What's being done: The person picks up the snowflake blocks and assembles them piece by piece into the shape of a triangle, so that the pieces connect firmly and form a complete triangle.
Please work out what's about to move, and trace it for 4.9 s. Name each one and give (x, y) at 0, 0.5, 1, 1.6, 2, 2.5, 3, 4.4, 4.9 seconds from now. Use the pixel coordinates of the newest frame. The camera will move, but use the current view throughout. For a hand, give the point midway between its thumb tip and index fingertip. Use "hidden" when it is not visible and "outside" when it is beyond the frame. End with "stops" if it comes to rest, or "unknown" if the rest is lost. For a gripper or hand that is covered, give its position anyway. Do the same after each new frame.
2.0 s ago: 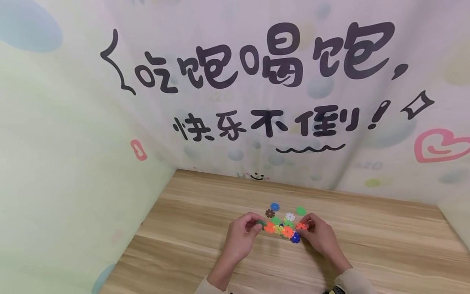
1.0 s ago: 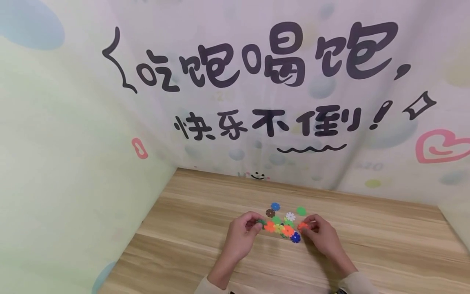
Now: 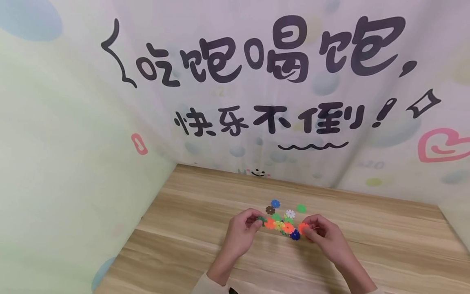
right hand: (301, 225) (299, 227) (298, 227) (295, 227) (294, 226) (293, 227) (295, 227) (294, 207) (289, 212)

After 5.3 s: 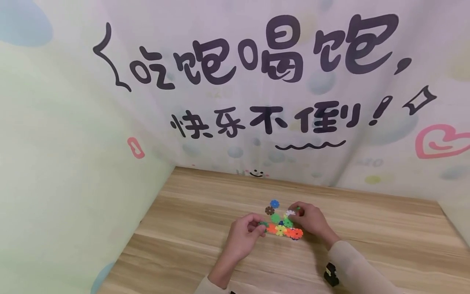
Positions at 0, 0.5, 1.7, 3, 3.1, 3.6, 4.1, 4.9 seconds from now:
multicolored snowflake block chain: (280, 230) (281, 231) (286, 239) (286, 243) (285, 244) (287, 247) (289, 251) (279, 255)
orange snowflake block: (297, 234) (298, 235) (304, 247) (304, 253) (304, 254) (305, 258) (307, 264) (287, 276)
white snowflake block: (290, 213) (294, 214) (281, 220) (273, 228) (272, 228) (274, 231) (280, 234) (284, 233)
left hand: (265, 225) (266, 226) (269, 231) (268, 233) (268, 233) (269, 236) (273, 237) (271, 231)
right hand: (288, 213) (293, 213) (281, 218) (272, 222) (272, 223) (272, 227) (277, 230) (280, 232)

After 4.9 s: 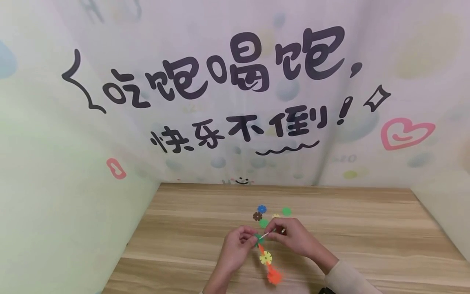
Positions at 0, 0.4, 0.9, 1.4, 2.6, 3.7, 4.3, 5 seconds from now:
orange snowflake block: (275, 278) (270, 278) (261, 278) stops
light green snowflake block: (286, 212) (286, 212) (286, 212) (285, 210) (288, 214) (275, 233) (273, 236) (271, 239)
right hand: (265, 235) (266, 235) (284, 209) (288, 204) (290, 215) (277, 228) (274, 231) (271, 234)

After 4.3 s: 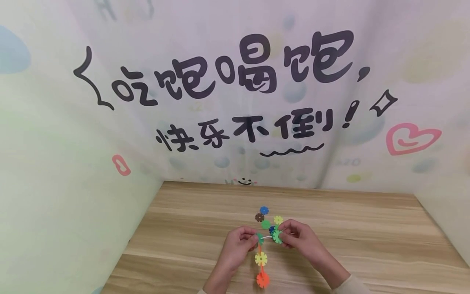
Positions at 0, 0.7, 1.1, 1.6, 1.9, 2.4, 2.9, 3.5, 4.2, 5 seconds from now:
right hand: (277, 232) (274, 235) (273, 238) (273, 237) (274, 237) (286, 219) (283, 230) (283, 236) stops

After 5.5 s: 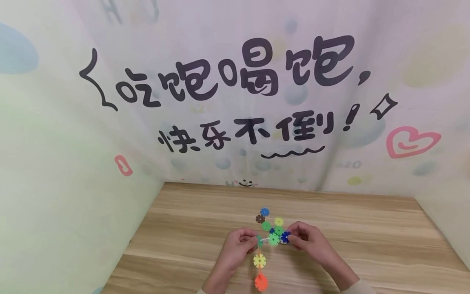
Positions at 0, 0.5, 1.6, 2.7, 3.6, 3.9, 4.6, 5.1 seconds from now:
multicolored snowflake block chain: (259, 261) (259, 261) (260, 262) (257, 260) (245, 255) stops
orange snowflake block: (261, 283) (261, 284) (261, 284) (259, 282) (245, 276) stops
white snowflake block: (265, 239) (266, 239) (266, 240) (263, 239) (253, 236) stops
light green snowflake block: (274, 239) (274, 240) (274, 240) (271, 238) (261, 237) stops
dark blue snowflake block: (285, 238) (283, 239) (282, 239) (280, 237) (269, 236) stops
left hand: (257, 236) (258, 236) (258, 238) (256, 236) (246, 233) stops
right hand: (287, 235) (284, 237) (281, 240) (281, 235) (280, 222) (277, 224) (276, 231) (280, 230)

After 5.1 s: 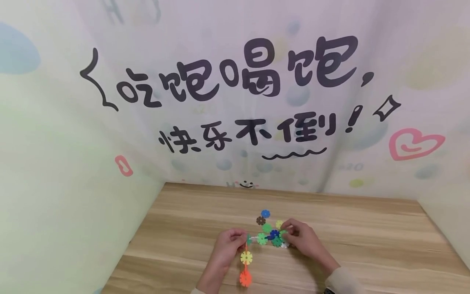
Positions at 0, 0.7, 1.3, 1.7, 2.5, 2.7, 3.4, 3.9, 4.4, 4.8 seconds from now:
multicolored snowflake block chain: (246, 257) (247, 257) (248, 257) (248, 257) (248, 258) (249, 259) (255, 259) (257, 250) (263, 231) (260, 233)
orange snowflake block: (245, 278) (246, 279) (247, 279) (247, 280) (249, 280) (250, 279) (258, 280) (258, 272) (261, 251) (260, 252)
white snowflake block: (254, 238) (255, 238) (255, 237) (256, 237) (256, 238) (256, 237) (261, 237) (263, 232) (272, 215) (269, 217)
light green snowflake block: (262, 238) (263, 238) (263, 238) (264, 238) (264, 238) (264, 238) (269, 237) (271, 233) (280, 218) (276, 220)
dark blue snowflake block: (269, 238) (271, 238) (271, 237) (272, 237) (272, 238) (272, 238) (276, 237) (280, 232) (289, 219) (284, 221)
light green snowflake block: (283, 234) (288, 235) (284, 237) (282, 237) (279, 238) (278, 238) (283, 238) (286, 232) (297, 221) (292, 222)
left hand: (247, 234) (248, 235) (248, 234) (249, 235) (249, 234) (249, 235) (252, 235) (250, 235) (258, 248) (259, 251)
right hand: (281, 232) (288, 230) (285, 232) (282, 233) (279, 235) (278, 235) (284, 233) (288, 229) (295, 219) (293, 219)

